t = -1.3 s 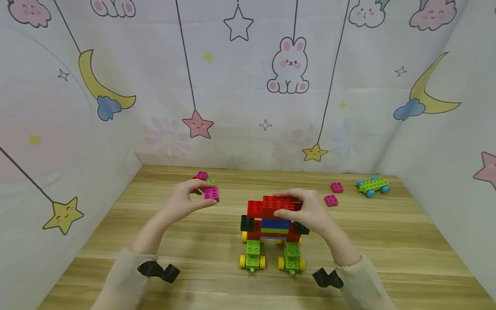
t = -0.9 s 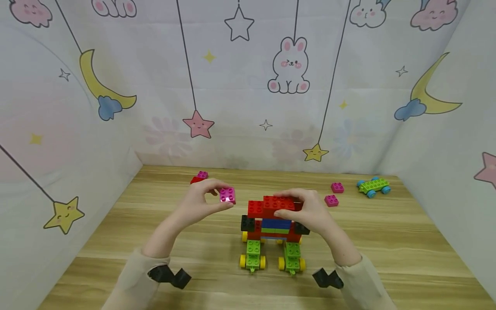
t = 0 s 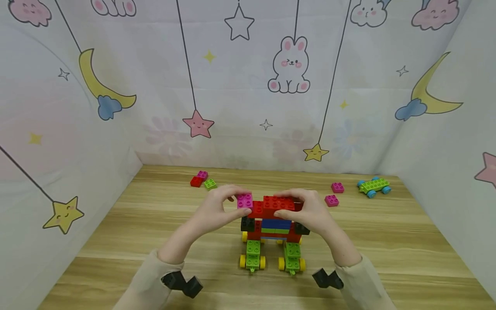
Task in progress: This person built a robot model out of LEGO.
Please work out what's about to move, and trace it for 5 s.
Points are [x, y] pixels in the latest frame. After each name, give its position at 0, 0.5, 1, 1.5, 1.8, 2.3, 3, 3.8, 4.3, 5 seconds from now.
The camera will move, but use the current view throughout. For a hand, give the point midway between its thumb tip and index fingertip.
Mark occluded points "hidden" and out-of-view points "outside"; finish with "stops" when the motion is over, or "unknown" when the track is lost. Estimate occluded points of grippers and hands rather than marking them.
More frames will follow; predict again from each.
right hand: [270, 203] [270, 203] [270, 203] [270, 203] [270, 203] [270, 203] [270, 203] [270, 203] [270, 203] [260, 201]

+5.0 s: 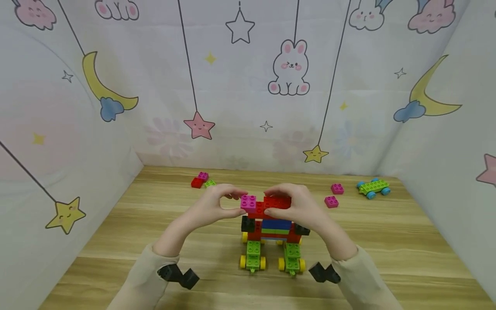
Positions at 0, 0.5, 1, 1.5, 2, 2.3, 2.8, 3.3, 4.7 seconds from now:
left hand: [242, 203] [240, 202] [231, 197] [207, 180] [201, 170] [199, 167] [196, 161] [199, 164] [204, 173]
right hand: [260, 201] [248, 203] stops

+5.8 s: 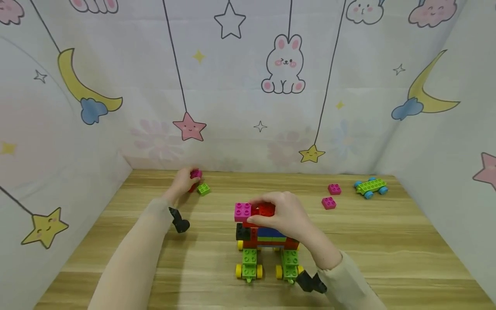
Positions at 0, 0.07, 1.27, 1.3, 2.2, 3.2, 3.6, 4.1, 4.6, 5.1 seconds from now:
pink square LEGO brick: [196, 174] [196, 173] [201, 170] [202, 171] [218, 182] [229, 202] [230, 204] stops
left hand: [197, 173] [196, 172] [202, 170] [203, 171] [221, 181] [232, 201] [233, 203] [234, 204] stops

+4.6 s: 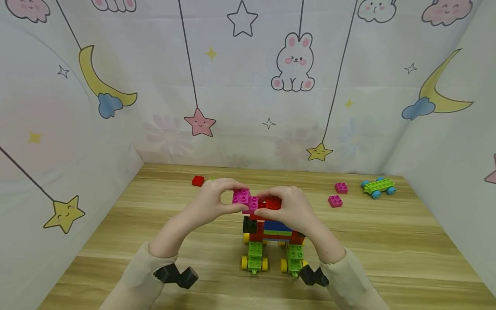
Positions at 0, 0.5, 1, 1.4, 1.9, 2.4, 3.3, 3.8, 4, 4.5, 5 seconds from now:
left hand: [243, 198] [245, 199] [245, 199] [246, 199] [246, 199] [246, 200] [256, 192] [284, 197] [289, 199] [289, 203] [289, 204]
right hand: [251, 203] [251, 204] [251, 204] [251, 204] [251, 204] [251, 204] [268, 188] [307, 178] [320, 178] [332, 180] [330, 190]

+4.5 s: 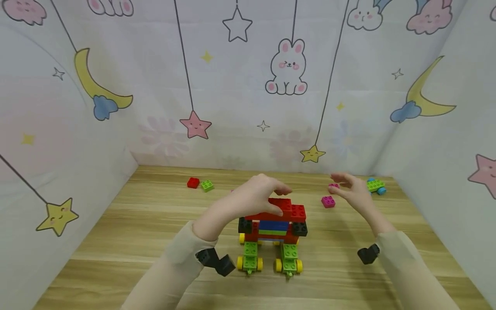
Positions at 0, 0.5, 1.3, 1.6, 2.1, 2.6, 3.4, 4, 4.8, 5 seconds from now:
pink square LEGO brick: [328, 201] [328, 201] [328, 201] [328, 201] [328, 198] [323, 189] [310, 204] [309, 206] stops
right hand: [325, 181] [324, 190] [319, 200] [319, 200] [320, 196] [315, 189] [300, 204] [299, 207] stops

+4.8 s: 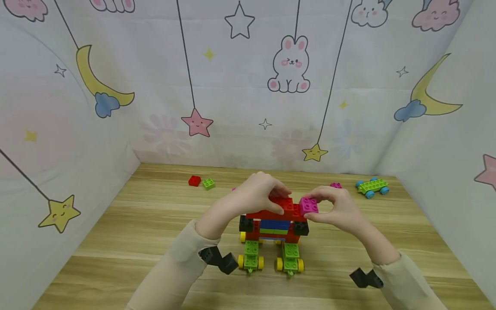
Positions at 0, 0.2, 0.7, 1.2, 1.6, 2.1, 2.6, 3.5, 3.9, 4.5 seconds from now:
left hand: [283, 202] [283, 203] [283, 202] [283, 203] [283, 203] [288, 201] [306, 199] [303, 203] stops
right hand: [299, 207] [298, 206] [297, 207] [297, 207] [297, 207] [301, 199] [320, 179] [329, 171] [331, 175] [331, 183]

